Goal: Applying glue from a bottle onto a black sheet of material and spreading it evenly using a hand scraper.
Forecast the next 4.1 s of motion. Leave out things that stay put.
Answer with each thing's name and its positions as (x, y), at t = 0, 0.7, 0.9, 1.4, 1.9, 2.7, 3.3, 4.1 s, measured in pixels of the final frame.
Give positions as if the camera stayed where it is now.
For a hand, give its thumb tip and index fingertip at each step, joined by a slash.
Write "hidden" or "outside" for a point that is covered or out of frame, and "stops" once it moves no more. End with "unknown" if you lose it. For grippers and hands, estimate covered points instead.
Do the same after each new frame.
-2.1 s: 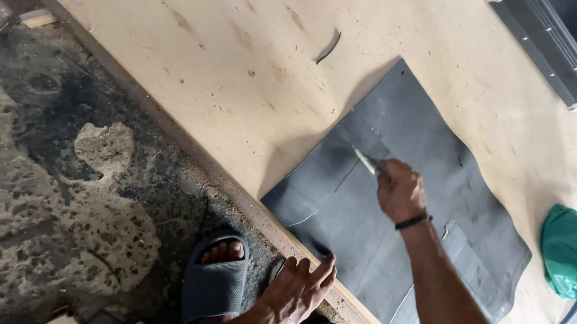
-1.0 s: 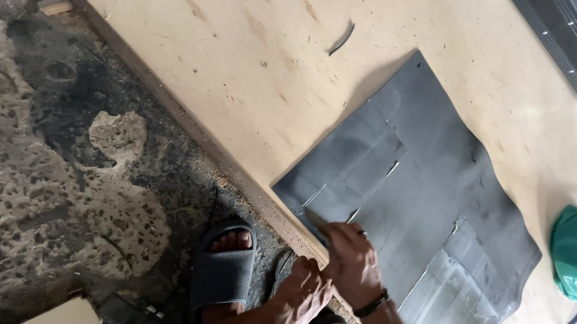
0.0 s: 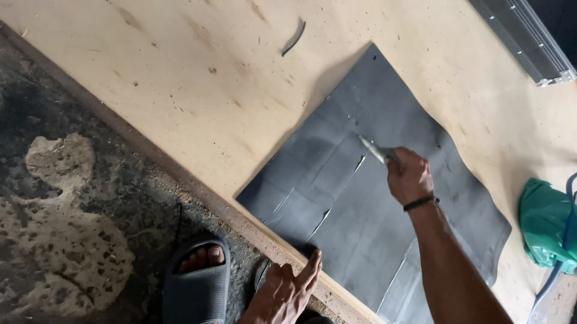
flat hand scraper: (375, 150) (323, 232) (318, 242) (317, 250) (308, 275) (392, 176) (336, 288) (412, 183)
black sheet of material: (374, 189) (372, 196) (372, 199) (375, 202) (375, 201) (382, 195) (382, 205) (379, 200)
left hand: (299, 286)/(317, 260) (292, 298)/(319, 269) (288, 296)/(312, 270) (275, 253)/(285, 217) (276, 246)/(288, 212) stops
right hand: (388, 162)/(386, 155) (341, 251)/(330, 240) (338, 258)/(327, 247) (334, 264)/(326, 256) (325, 288)/(315, 277) (406, 189)/(400, 181) (344, 298)/(342, 292) (426, 195)/(418, 186)

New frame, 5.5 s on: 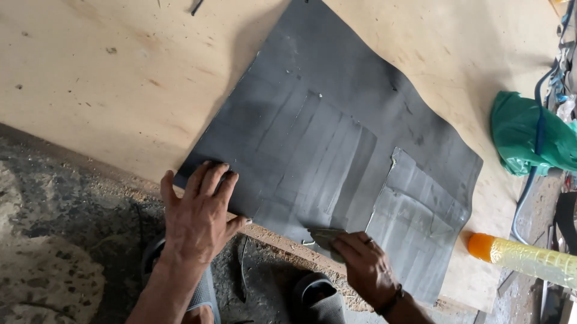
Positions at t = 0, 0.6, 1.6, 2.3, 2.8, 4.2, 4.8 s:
flat hand scraper: (326, 239) (317, 240) (398, 139) (386, 134) (363, 185) (352, 188) (340, 202)
black sheet of material: (332, 151) (325, 151) (305, 134) (304, 138) (306, 138) (298, 130) (293, 126)
left hand: (242, 223)/(233, 174) (239, 212)/(220, 162) (232, 214)/(211, 162) (273, 234)/(284, 196) (277, 234)/(283, 198) (280, 238)/(275, 192) (312, 246)/(323, 209)
right hand: (353, 242)/(327, 234) (328, 249)/(323, 245) (408, 145)/(407, 141) (404, 146)/(396, 138) (384, 191)/(372, 185) (370, 193)/(361, 189) (362, 215)/(343, 202)

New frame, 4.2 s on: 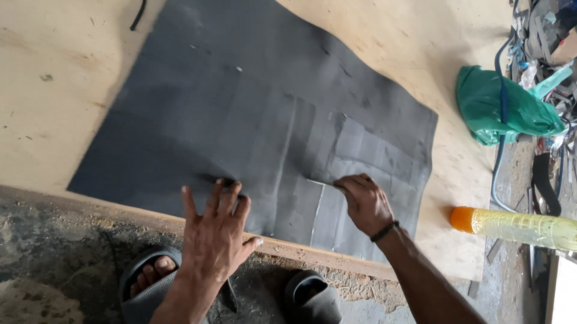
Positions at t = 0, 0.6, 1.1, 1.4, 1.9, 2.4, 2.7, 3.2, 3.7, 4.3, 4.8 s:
flat hand scraper: (325, 184) (317, 199) (314, 235) (312, 226) (312, 222) (307, 232) (301, 239) (334, 176) (328, 108) (305, 179) (298, 210)
left hand: (259, 244)/(247, 199) (292, 247)/(298, 209) (288, 246)/(293, 214) (298, 248)/(296, 211) (301, 249)/(298, 202) (285, 247)/(298, 205) (273, 225)/(297, 204) (258, 233)/(268, 186) (253, 243)/(254, 184) (255, 240)/(255, 184) (256, 239)/(257, 183)
right hand: (343, 186)/(334, 184) (339, 209)/(319, 198) (329, 242)/(314, 234) (332, 233)/(315, 225) (331, 234)/(320, 227) (324, 244)/(313, 234) (318, 251)/(308, 243) (339, 185)/(339, 174) (344, 118)/(335, 113) (327, 179)/(313, 181) (317, 210)/(300, 210)

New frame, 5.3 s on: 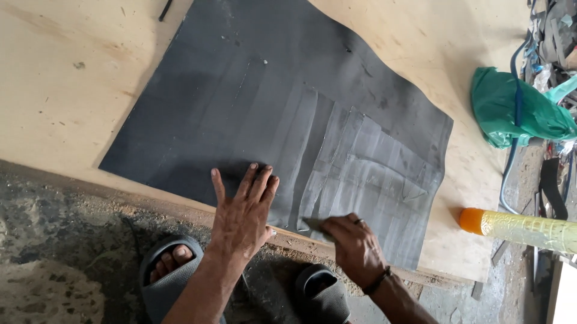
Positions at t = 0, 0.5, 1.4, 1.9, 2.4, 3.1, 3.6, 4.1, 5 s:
flat hand scraper: (316, 225) (316, 220) (458, 270) (451, 249) stops
black sheet of material: (281, 128) (282, 126) (309, 119) (317, 130) (332, 139) (309, 143) (309, 139) (306, 139) (322, 134)
plastic bottle of yellow glue: (525, 229) (525, 229) (525, 229) (525, 229) (507, 195) (467, 118) (461, 103) (445, 80) (525, 232)
left hand: (273, 230)/(276, 176) (274, 231)/(278, 176) (282, 233)/(293, 180) (269, 230)/(274, 184) (277, 234)/(295, 183) (294, 233)/(299, 187) (292, 228)/(300, 188) (290, 227)/(299, 189) (284, 238)/(303, 188)
right hand: (333, 234)/(320, 230) (330, 223)/(321, 223) (468, 261)/(461, 257) (489, 228)/(504, 242) unknown

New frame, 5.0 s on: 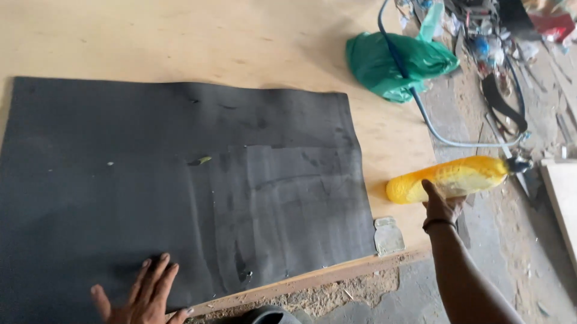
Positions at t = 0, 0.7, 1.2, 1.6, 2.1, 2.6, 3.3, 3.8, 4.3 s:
flat hand scraper: (389, 237) (416, 248) (184, 162) (181, 180) (169, 174) (174, 204) (172, 238) (191, 294) (195, 262)
black sheet of material: (185, 193) (198, 187) (183, 196) (177, 195) stops
plastic bottle of yellow glue: (455, 178) (433, 180) stops
left hand: (190, 314)/(176, 262) (187, 311)/(171, 263) (187, 310)/(164, 265) (188, 309)/(163, 263) (190, 310)/(164, 263) (192, 309)/(170, 262) stops
right hand: (425, 181)/(460, 185) (409, 231)/(409, 227) (230, 155)/(219, 153) (235, 172)/(206, 170) (223, 163)/(200, 165) (221, 193)/(207, 195) (221, 224)/(204, 228) (229, 289)/(219, 290) (243, 247)/(220, 252)

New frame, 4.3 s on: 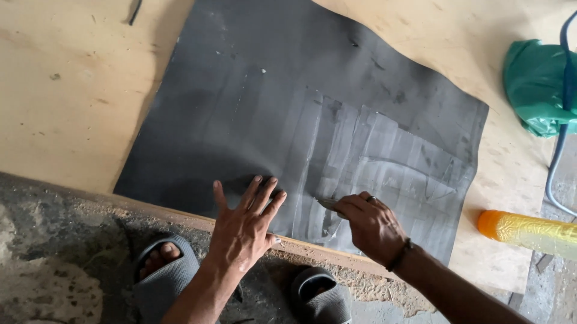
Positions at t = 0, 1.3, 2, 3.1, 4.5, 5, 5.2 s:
flat hand scraper: (331, 206) (318, 217) (325, 223) (414, 275) hidden (472, 292) (488, 312)
black sheet of material: (305, 133) (300, 130) (302, 128) (282, 150) hidden (349, 197) (354, 196)
left hand: (276, 239)/(284, 191) (275, 240)/(284, 191) (273, 243)/(284, 193) (233, 261)/(231, 220) unknown
right hand: (349, 211)/(329, 205) (345, 221)/(317, 221) (348, 248)/(336, 243) (431, 282)/(428, 277) unknown

